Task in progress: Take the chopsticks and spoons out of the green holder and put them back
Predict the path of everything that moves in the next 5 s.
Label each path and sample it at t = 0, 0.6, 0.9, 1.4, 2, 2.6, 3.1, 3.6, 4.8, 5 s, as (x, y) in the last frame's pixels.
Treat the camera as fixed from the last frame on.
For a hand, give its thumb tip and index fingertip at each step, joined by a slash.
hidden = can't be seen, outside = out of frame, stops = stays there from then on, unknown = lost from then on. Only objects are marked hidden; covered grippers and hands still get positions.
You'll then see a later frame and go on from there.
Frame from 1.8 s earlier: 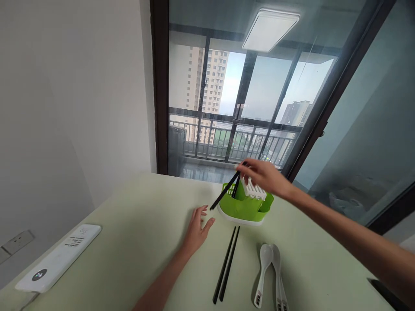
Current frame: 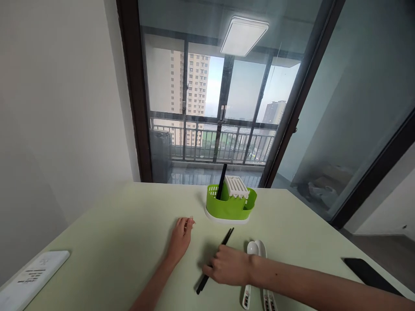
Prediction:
pair of black chopsticks: (216, 260) (203, 255) (192, 227) (200, 222) (212, 208) (221, 183) stops
white plastic spoon: (250, 272) (250, 272) (250, 272) (250, 272) (250, 272) (250, 272) (250, 272) (250, 272) (239, 278) (229, 271)
left hand: (192, 219)/(195, 225) (207, 237)/(200, 252) (190, 218)/(194, 224) (201, 225)/(199, 241) (205, 229)/(206, 229) (199, 224)/(201, 231) stops
right hand: (214, 271)/(213, 272) (206, 263)/(203, 265) (208, 241)/(201, 234) (196, 207)/(199, 213) (216, 187)/(221, 196) (223, 165)/(228, 172) (223, 160)/(224, 159) (236, 233)/(243, 242) (235, 254)/(233, 253) (228, 248)/(224, 246)

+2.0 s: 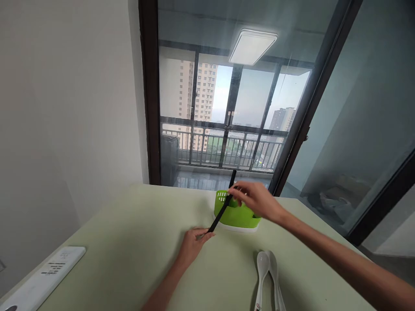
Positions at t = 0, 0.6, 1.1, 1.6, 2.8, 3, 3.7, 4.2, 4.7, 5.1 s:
pair of black chopsticks: (221, 212) (230, 188) stops
white plastic spoon: (261, 279) (261, 279) (261, 279) (261, 279) (248, 287) (237, 278) (229, 238) (230, 194) (231, 204) (233, 202)
right hand: (228, 191)/(232, 200) (234, 169)/(238, 176) (233, 164)/(234, 164) (248, 238)/(254, 248) (244, 261)/(242, 259) (237, 254)/(233, 252) (234, 211)/(227, 213) (237, 186)/(233, 186) (237, 203)/(235, 204) (263, 228)/(256, 222)

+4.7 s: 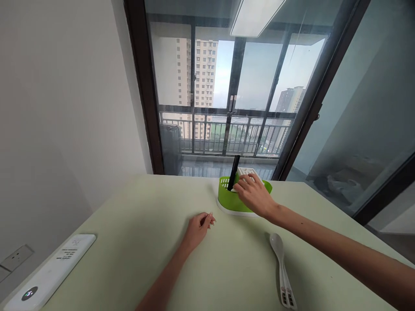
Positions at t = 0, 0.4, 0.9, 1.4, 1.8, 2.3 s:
white plastic spoon: (281, 267) (281, 267) (280, 265) (253, 256) (240, 250) (238, 248)
white plastic spoon: (284, 267) (284, 267) (283, 265) (255, 254) (242, 248) (243, 243)
left hand: (212, 214)/(215, 223) (213, 214)/(215, 223) (213, 213)/(214, 222) (219, 217)/(217, 227) (227, 225)/(223, 224) (224, 224)/(222, 216)
right hand: (240, 188)/(238, 190) (267, 213)/(260, 207) (278, 256)/(284, 269) (254, 248)/(255, 256) (241, 243)/(242, 250) (241, 237)/(242, 251)

